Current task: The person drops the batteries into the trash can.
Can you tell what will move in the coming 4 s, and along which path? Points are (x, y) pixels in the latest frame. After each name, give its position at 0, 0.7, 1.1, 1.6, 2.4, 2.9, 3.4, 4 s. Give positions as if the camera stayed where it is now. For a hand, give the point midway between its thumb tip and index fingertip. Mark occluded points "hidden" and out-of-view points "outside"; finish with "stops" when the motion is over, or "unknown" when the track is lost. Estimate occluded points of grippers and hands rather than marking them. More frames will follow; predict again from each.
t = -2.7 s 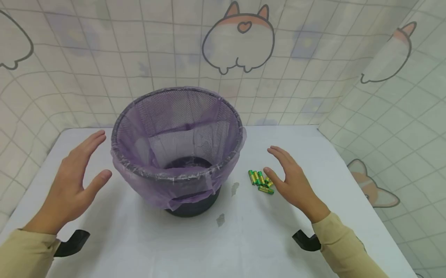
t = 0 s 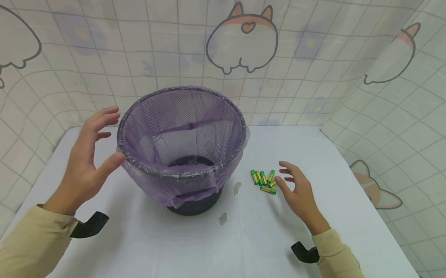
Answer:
left hand: (126, 133) (132, 131) (133, 131) (134, 131) (135, 134) stops
right hand: (274, 169) (275, 172) (275, 173) (275, 176) (274, 183) (272, 186) (270, 189) (270, 191)

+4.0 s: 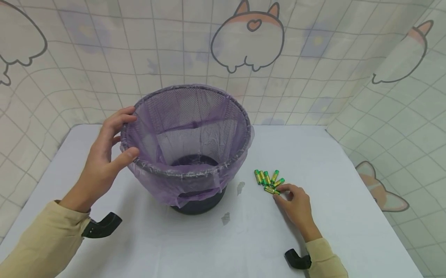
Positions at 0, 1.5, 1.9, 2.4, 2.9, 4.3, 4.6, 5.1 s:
green and yellow battery: (272, 191) (271, 188) (270, 186) (269, 183) (269, 180) (270, 173) (271, 171) (271, 169)
right hand: (273, 191) (272, 190) (270, 188) (269, 184) (269, 182) (271, 175) (271, 174) (272, 171)

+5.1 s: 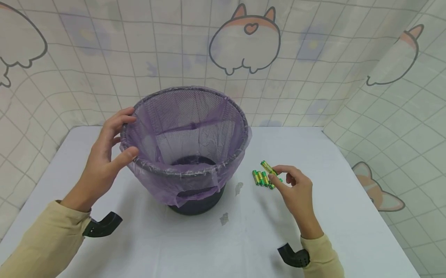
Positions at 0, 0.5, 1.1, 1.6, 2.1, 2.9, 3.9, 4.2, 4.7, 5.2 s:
green and yellow battery: (268, 168) (270, 167) (272, 162) (272, 159) (272, 155) (271, 151) (269, 144) (267, 142) (264, 140) (261, 138)
right hand: (269, 171) (271, 170) (273, 166) (272, 163) (272, 160) (272, 156) (271, 149) (269, 147) (266, 145) (264, 142)

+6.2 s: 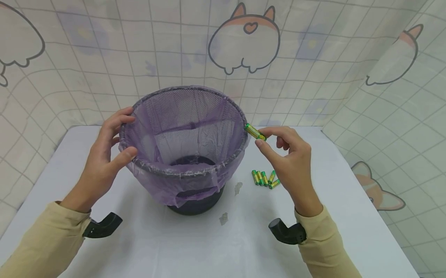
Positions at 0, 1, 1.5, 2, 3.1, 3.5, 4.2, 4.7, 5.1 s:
green and yellow battery: (255, 133) (245, 130) (242, 130) (241, 130) hidden hidden hidden hidden hidden
right hand: (257, 138) (249, 135) (247, 133) (246, 132) (252, 134) (256, 136) (263, 142) (268, 145) (272, 149)

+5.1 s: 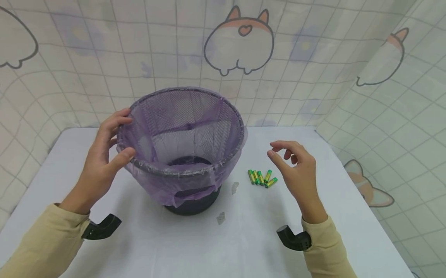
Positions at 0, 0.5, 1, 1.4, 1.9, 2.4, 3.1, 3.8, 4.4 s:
right hand: (268, 148) (270, 154) (274, 160) (276, 165) (280, 171) (279, 176) (276, 180) (271, 182) (270, 181)

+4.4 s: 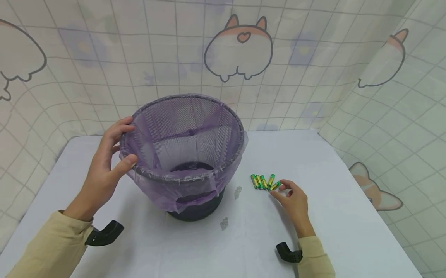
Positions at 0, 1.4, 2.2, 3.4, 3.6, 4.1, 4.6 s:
green and yellow battery: (275, 186) (275, 184) (277, 183) (276, 174) (276, 173) (274, 168) (271, 164)
right hand: (273, 184) (272, 183) (273, 182) (274, 173) (273, 171) (271, 168) (268, 163)

